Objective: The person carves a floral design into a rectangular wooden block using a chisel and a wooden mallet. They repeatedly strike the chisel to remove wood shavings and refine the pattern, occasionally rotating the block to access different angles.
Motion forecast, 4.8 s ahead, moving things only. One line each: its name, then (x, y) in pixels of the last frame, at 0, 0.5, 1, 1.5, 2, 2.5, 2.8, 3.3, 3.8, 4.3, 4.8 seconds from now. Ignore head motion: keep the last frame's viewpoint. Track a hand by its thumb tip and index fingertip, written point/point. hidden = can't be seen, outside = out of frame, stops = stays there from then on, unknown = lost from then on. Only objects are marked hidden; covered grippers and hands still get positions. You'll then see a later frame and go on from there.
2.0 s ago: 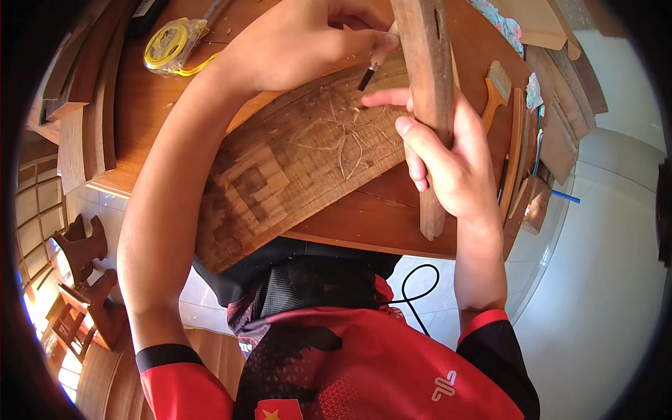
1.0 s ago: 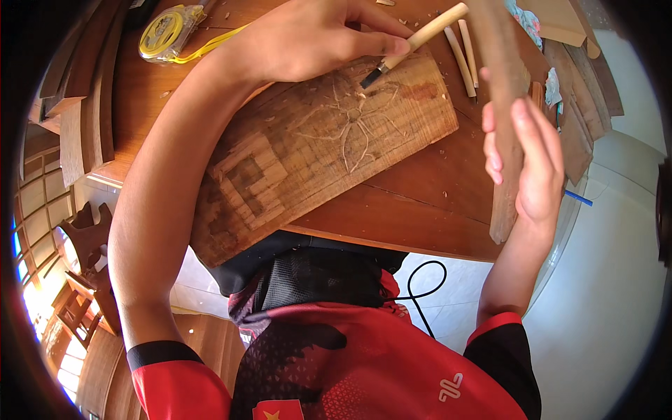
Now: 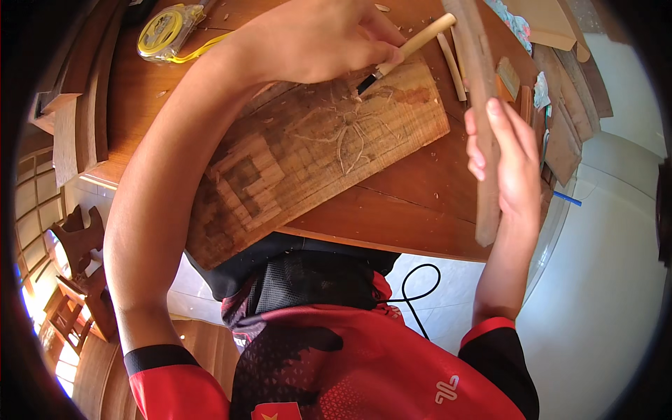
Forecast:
wood-handled carving chisel: (412, 45) (414, 59) (423, 52) (423, 53) (422, 63) (426, 63) (421, 68) (420, 75) (419, 77) (351, 69) outside
curved wooden mallet stick: (484, 97) (492, 99) (502, 109) (485, 112) (477, 113) (499, 111) (501, 111) (493, 113) (489, 118) (480, 113) (428, 93)
left hand: (406, 57)/(408, 54) (404, 62)/(414, 59) (412, 65)/(409, 64) (414, 63)/(410, 59) (412, 68)/(408, 67) (417, 69)/(424, 76) (412, 69)/(410, 70) (412, 75)/(413, 70) (398, 78)/(395, 72) (349, 94)/(357, 87) outside
right hand: (502, 98)/(476, 105) (505, 100)/(477, 111) (520, 117)/(484, 92) (500, 114)/(464, 95) (491, 109)/(455, 97) (515, 113)/(478, 90) (520, 115)/(484, 91) (509, 116)/(472, 98) (510, 124)/(479, 105) (493, 118)/(455, 105) (421, 103)/(386, 89)

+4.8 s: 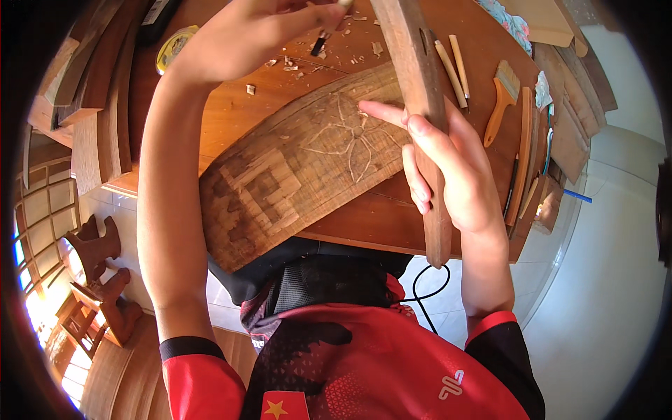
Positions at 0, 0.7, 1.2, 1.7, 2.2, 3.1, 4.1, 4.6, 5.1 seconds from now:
wood-handled carving chisel: (332, 21) (317, 24) (313, 20) (340, 26) (317, 68) (372, 70) (345, 56) (360, 76) (377, 96)
curved wooden mallet stick: (425, 103) (405, 90) (476, 68) (493, 94) (517, 116) (538, 108) (488, 119) (494, 120) (466, 131)
left hand: (348, 9)/(348, 16) (324, 9)/(337, 5) (331, 7)/(321, 10) (334, 36)/(350, 26) (321, 91)/(343, 84) (346, 99)/(359, 91) (338, 87)/(358, 73) (344, 103)/(365, 98) (352, 118)/(363, 105)
right hand: (418, 113)/(389, 101) (375, 118)/(393, 87) (431, 64)/(449, 54) (469, 99)/(465, 94) (493, 139)/(489, 129) (502, 158)/(503, 114) (491, 167)/(487, 147) (493, 165)/(488, 142) (487, 186)/(491, 136)

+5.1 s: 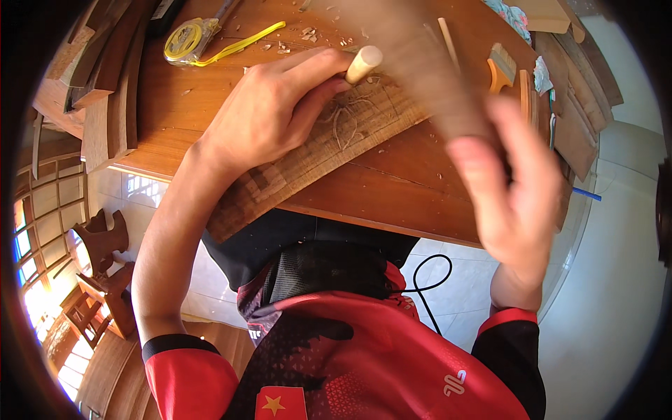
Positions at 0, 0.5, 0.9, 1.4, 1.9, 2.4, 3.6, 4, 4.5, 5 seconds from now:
wood-handled carving chisel: (360, 67) (293, 8) (335, 38) (355, 36) (370, 42) hidden (312, 29) (329, 41) (333, 38) (338, 31)
curved wooden mallet stick: (441, 84) (454, 71) (462, 69) (491, 58) (514, 66) (391, 98) (466, 81) (464, 77) (468, 59) (477, 37)
left hand: (338, 89)/(347, 76) (303, 36)/(318, 20) (325, 66)/(341, 58) (328, 67)/(344, 58) (341, 72)/(349, 54) (314, 98)/(326, 88) (308, 52)/(325, 42) (309, 63)/(325, 55) (311, 63)/(329, 54) (327, 64)/(334, 51)
right hand: (468, 134)/(472, 92) (460, 112)/(447, 104) (465, 98)/(452, 92) (504, 81)/(465, 65) (492, 107)/(478, 78) (428, 170)/(462, 136) (478, 135)/(483, 116) (473, 128)/(476, 114) (483, 110)/(480, 81) (485, 75)/(484, 47)

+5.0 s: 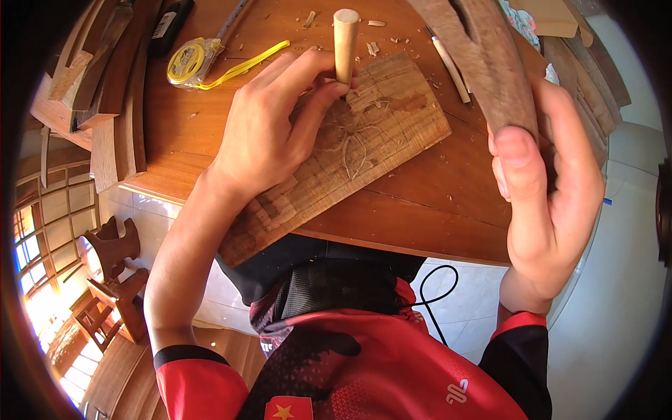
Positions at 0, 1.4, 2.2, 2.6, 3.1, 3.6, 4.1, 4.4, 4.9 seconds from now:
wood-handled carving chisel: (345, 52) (328, 43) (308, 43) (325, 53) (367, 67) (372, 59) (319, 47) (334, 53) (319, 41)
curved wooden mallet stick: (496, 68) (447, 65) (425, 51) (438, 49) (477, 43) (454, 58) (464, 61) (468, 61) (477, 58)
left hand: (335, 89)/(343, 75) (336, 81)/(335, 69) (323, 74)/(331, 61) (322, 83)/(335, 73) (327, 95)/(339, 87) (348, 92)/(346, 76) (316, 79)/(327, 64) (315, 84)/(326, 72) (315, 76)/(329, 58)
right hand: (504, 120)/(501, 76) (451, 124)/(465, 79) (450, 99)/(449, 86) (459, 90)/(453, 79) (488, 86)/(477, 73) (484, 116)/(482, 81) (487, 115)/(484, 89) (488, 115)/(483, 89) (497, 117)/(489, 93)

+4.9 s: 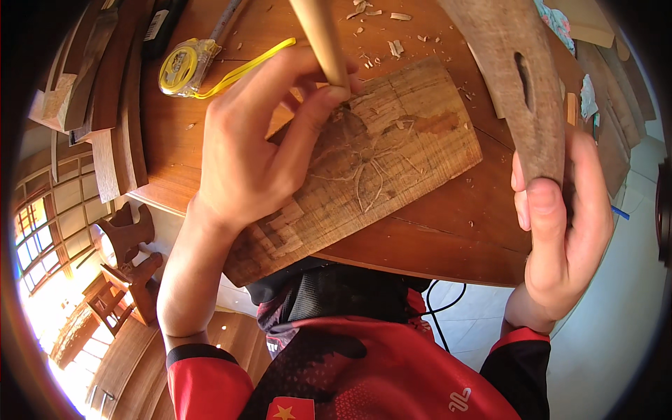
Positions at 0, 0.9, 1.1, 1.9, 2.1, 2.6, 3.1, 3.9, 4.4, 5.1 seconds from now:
wood-handled carving chisel: (324, 44) (323, 57) (334, 56) (345, 64) (354, 59) (267, 44) (296, 48) (316, 53) (333, 52) (290, 55)
curved wooden mallet stick: (525, 84) (536, 93) (537, 100) (465, 59) (479, 49) (505, 75) (490, 93) (497, 77) (498, 66) (500, 91)
left hand: (320, 88)/(337, 65) (335, 92)/(327, 63) (336, 96)/(328, 65) (354, 102)/(332, 92) (358, 97)/(335, 86) (313, 80)/(302, 69) (328, 91)/(315, 74) (331, 91)/(321, 71) (345, 86)/(335, 68) (327, 100)/(313, 77)
right hand: (542, 176)/(532, 125) (528, 190)/(531, 144) (531, 191)/(535, 141) (521, 137)/(528, 75) (486, 123)/(508, 79) (539, 164)/(531, 114) (518, 169)/(513, 127) (521, 128)/(517, 61) (534, 121)/(518, 59) (524, 169)/(523, 121)

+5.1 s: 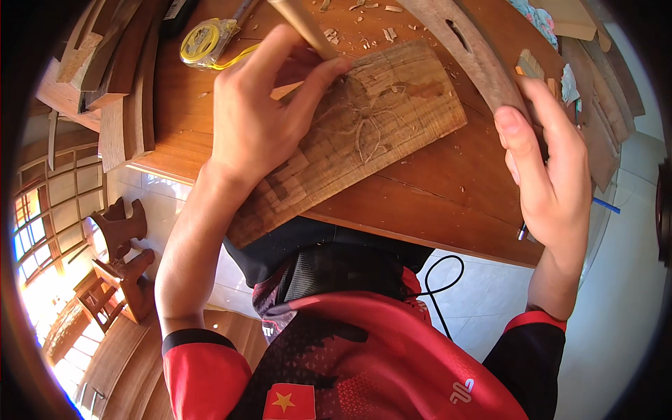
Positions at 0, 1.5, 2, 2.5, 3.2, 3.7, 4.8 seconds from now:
wood-handled carving chisel: (308, 28) (315, 36) (344, 35) (357, 30) (303, 45) (311, 39) (335, 32)
curved wooden mallet stick: (475, 55) (491, 47) (594, 87) (474, 32) (499, 64) (474, 76) (460, 34)
left hand: (335, 66)/(324, 47) (335, 65)/(324, 48) (348, 62)/(338, 47) (350, 66)/(335, 58) (334, 71)/(315, 60) (337, 72)/(319, 61) (350, 64)/(329, 64)
right hand: (500, 110)/(497, 80) (507, 77)/(492, 51) (559, 57)/(535, 13) (516, 51)/(499, 9) (524, 125)/(517, 92) (501, 130)/(501, 89) (452, 65)/(470, 55)

